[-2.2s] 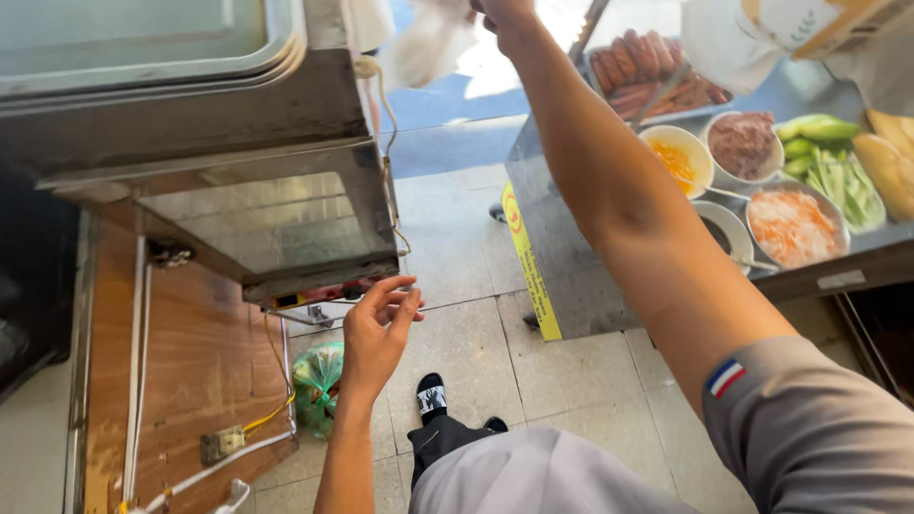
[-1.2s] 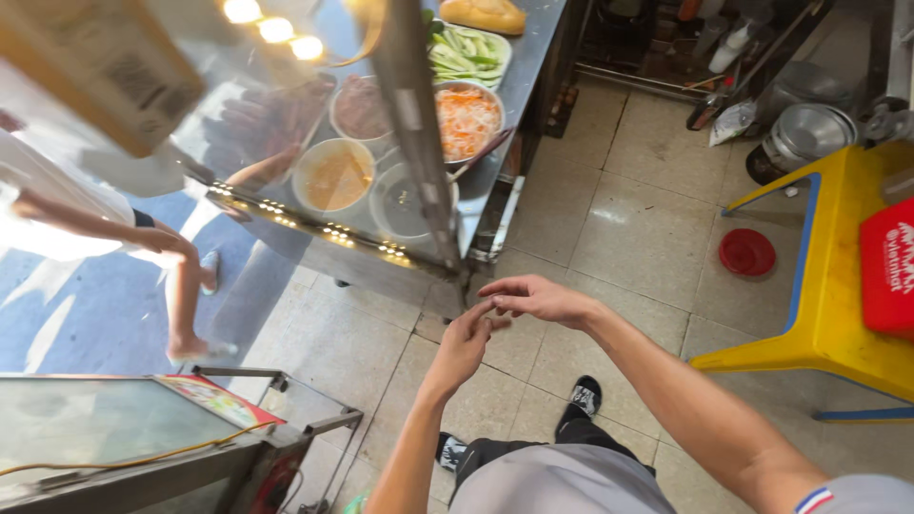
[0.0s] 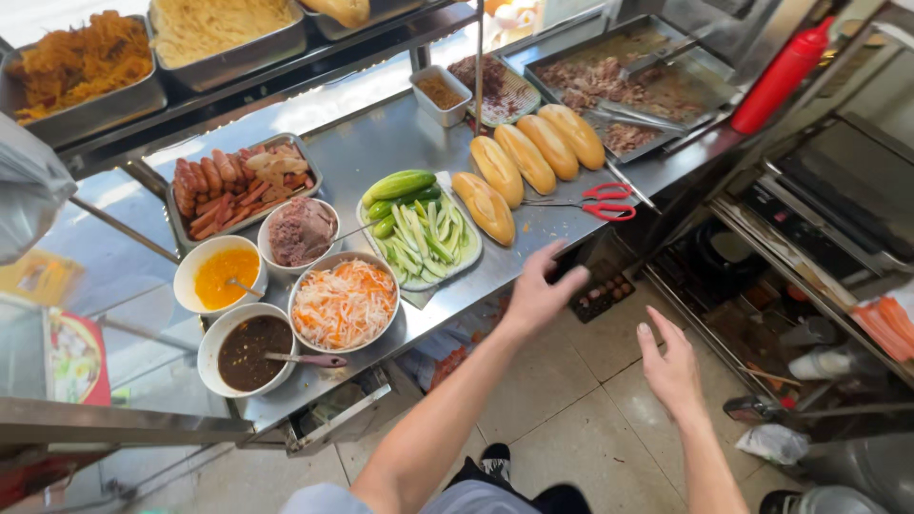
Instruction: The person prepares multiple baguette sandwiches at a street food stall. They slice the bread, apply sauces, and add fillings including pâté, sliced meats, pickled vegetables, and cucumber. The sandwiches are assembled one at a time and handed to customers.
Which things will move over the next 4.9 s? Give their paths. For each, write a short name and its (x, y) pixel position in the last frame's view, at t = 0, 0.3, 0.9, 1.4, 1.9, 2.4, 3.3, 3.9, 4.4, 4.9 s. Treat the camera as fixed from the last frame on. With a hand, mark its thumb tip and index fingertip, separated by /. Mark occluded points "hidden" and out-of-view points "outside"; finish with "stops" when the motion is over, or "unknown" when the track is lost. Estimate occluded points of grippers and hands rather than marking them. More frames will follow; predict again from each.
baguette roll: (483, 207) (466, 186) (513, 202) (504, 182) (401, 216) (589, 114) (567, 147) (536, 168) (529, 112) outside
red squeeze bottle: (781, 77) (781, 77) (781, 77) (781, 77) (781, 77) (781, 77) (694, 63) (643, 84) (613, 91) (633, 106)
left hand: (570, 270)/(556, 247) (492, 199)/(457, 190) (528, 199)/(495, 192) (513, 206)/(512, 179) (458, 237)/(399, 211) (613, 144)/(579, 98) (612, 168)/(558, 137) (587, 189)/(517, 170) (582, 136)/(501, 96) outside
right hand: (639, 324)/(646, 303) (591, 251)/(583, 239) (533, 196)/(520, 171) (536, 167)/(516, 134) (442, 204)/(421, 173) (744, 92)/(720, 107) (684, 79)/(684, 50) (623, 101)/(634, 62) (638, 59)/(615, 72) (679, 64)/(643, 79)

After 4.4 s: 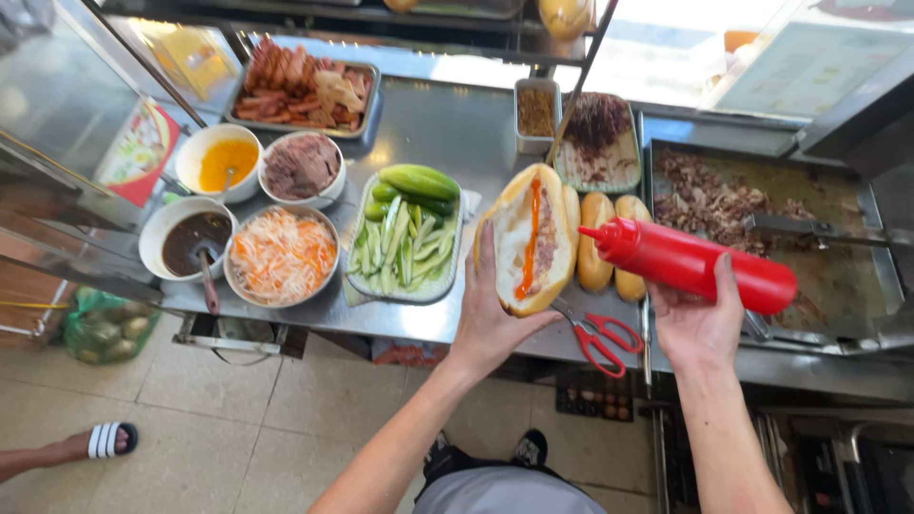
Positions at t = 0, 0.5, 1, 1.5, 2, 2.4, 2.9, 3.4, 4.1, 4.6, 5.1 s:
baguette roll: (528, 238) outside hidden hidden hidden hidden hidden hidden hidden hidden hidden
baguette roll: (631, 214) (631, 214) (631, 214) (631, 214) (668, 227) (681, 270) (398, 317) (202, 332) (169, 206) (109, 217) (44, 230)
red squeeze bottle: (691, 263) (713, 290) (880, 381) (906, 360) (868, 355) (868, 355) (868, 355) hidden hidden hidden hidden
left hand: (559, 308)/(484, 210) outside (638, 240)/(623, 218) (647, 231)/(627, 217) (674, 263)/(653, 213) (673, 325)/(666, 259) (393, 355)/(374, 300) (200, 359)/(161, 321) (200, 271)/(137, 208) (120, 264)/(86, 227) (101, 273)/(5, 230)
right hand: (726, 259)/(697, 249) (782, 297)/(732, 277) outside/(868, 360) (893, 381)/(859, 347) (727, 294)/(715, 278) (688, 268)/(706, 246) (407, 309)/(439, 275) (205, 336)/(239, 275) (199, 238)/(165, 183) (134, 236)/(121, 162) (164, 195)/(142, 175)

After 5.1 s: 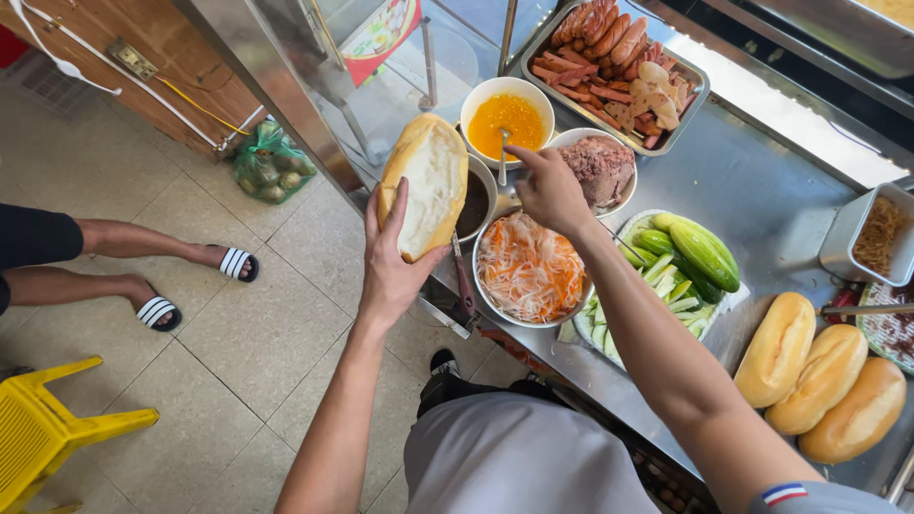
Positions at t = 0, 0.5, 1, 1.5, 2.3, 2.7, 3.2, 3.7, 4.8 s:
baguette roll: (426, 187) (422, 188) (424, 190) (432, 186) (465, 171) (481, 171) (452, 159) (483, 168) (513, 187)
metal butter spoon: (503, 156) (498, 131) (502, 147) (511, 149) (509, 167) (558, 138) (533, 140) stops
metal pâté spoon: (623, 243) (623, 243) (623, 243) (623, 243) (623, 243) (623, 243) (623, 243) (623, 243) (581, 216)
left hand: (447, 252)/(403, 178) (446, 255)/(399, 181) (447, 254)/(401, 179) (455, 251)/(413, 172) (479, 241)/(455, 157) (482, 249)/(471, 165) (462, 236)/(447, 152) (495, 245)/(462, 154) (525, 259)/(496, 173)
right hand: (516, 181)/(504, 147) (511, 139)/(507, 128) (522, 148)/(514, 143) (535, 151)/(522, 149) (535, 200)/(522, 187) (574, 159)/(561, 148) (553, 206)/(543, 192) (605, 241)/(621, 199) (627, 224)/(616, 215)

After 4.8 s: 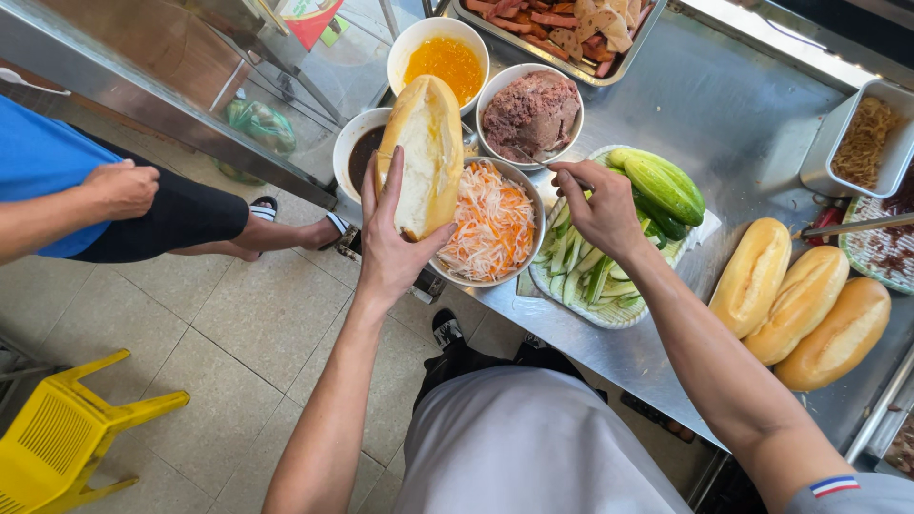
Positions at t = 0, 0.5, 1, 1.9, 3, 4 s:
baguette roll: (421, 157) (457, 143) (457, 144) (439, 140) (454, 179) outside
metal pâté spoon: (531, 166) (514, 131) (549, 127) (530, 146) (538, 176) hidden
left hand: (452, 230)/(397, 145) (474, 219)/(440, 121) (471, 237)/(440, 138) (455, 229)/(426, 136) (469, 277)/(410, 170) outside
right hand: (565, 173)/(554, 163) (556, 174)/(547, 153) (586, 134)/(567, 128) (563, 160)/(548, 148) (549, 190)/(552, 165) outside

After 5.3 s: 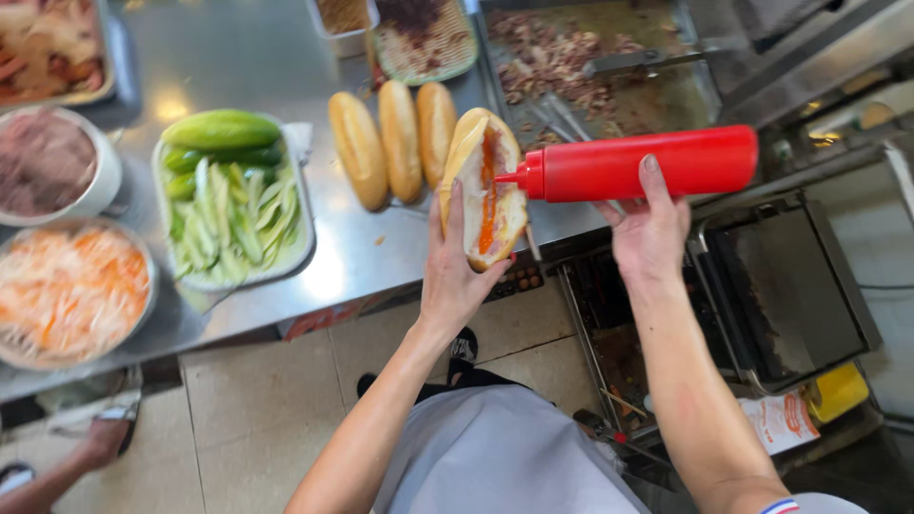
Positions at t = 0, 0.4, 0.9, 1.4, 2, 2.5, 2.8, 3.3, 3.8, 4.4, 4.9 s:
baguette roll: (483, 187) (651, 96) outside outside hidden hidden hidden hidden hidden hidden hidden
baguette roll: (437, 128) (437, 128) (437, 128) (437, 128) (429, 127) (387, 159) (366, 174) (294, 197) (20, 265) outside outside
red squeeze bottle: (631, 166) (749, 143) (721, 168) (721, 168) (721, 168) (721, 168) (721, 168) hidden hidden hidden hidden
left hand: (509, 262)/(448, 178) (660, 195)/(616, 68) (482, 43)/outside outside (426, 171)/(388, 144) (413, 192)/(353, 141) (390, 201)/(324, 161) (298, 227)/(252, 186) (41, 338)/outside outside outside
right hand: (653, 168)/(652, 152) (750, 157)/(715, 144) (677, 151)/(639, 142) (500, 117)/(486, 108) (422, 155)/(456, 117) (407, 174)/(378, 92) (376, 192)/(341, 112) (316, 192)/(268, 169) (103, 286)/(12, 178) outside outside

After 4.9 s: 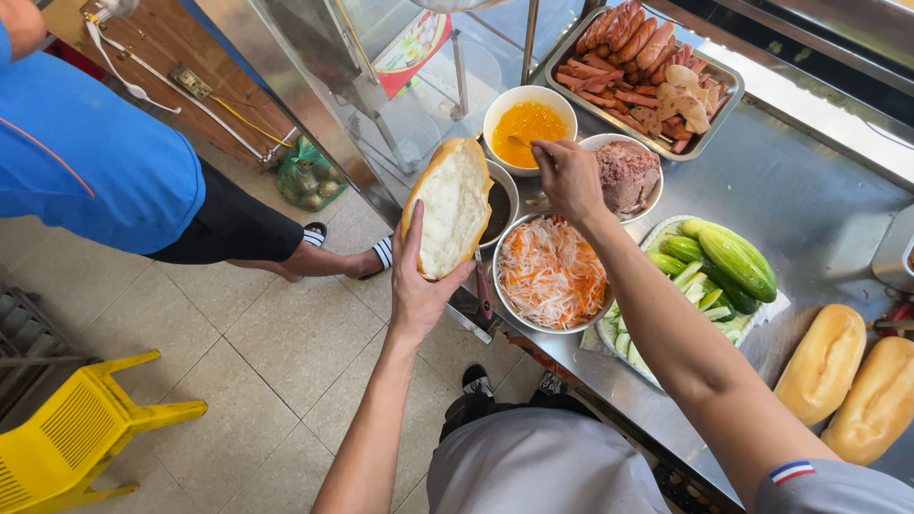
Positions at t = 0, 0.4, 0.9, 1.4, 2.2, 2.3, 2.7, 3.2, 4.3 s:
baguette roll: (447, 207) (443, 204) (457, 189) (492, 172) (485, 188) (484, 193) (519, 203) (517, 203) (560, 163)
metal butter spoon: (528, 144) (524, 153) (545, 164) (541, 271) (543, 165) (543, 165) hidden hidden hidden
metal pâté spoon: (627, 250) (627, 250) (627, 250) (627, 250) (627, 250) (625, 247) (618, 231) (617, 232) (577, 266)
left hand: (468, 267)/(417, 202) (466, 259)/(415, 193) (476, 246)/(435, 171) (507, 239)/(468, 156) (498, 257)/(457, 172) (498, 256)/(456, 174) (527, 263)/(491, 186) (530, 265)/(496, 188) (567, 237)/(543, 146)
right hand: (536, 154)/(533, 145) (543, 153)/(539, 148) (591, 173)/(575, 169) (576, 276)/(563, 262) (548, 194)/(572, 149) (580, 214)/(608, 171) (624, 239)/(622, 226) (647, 240)/(639, 231) (608, 303)/(603, 280)

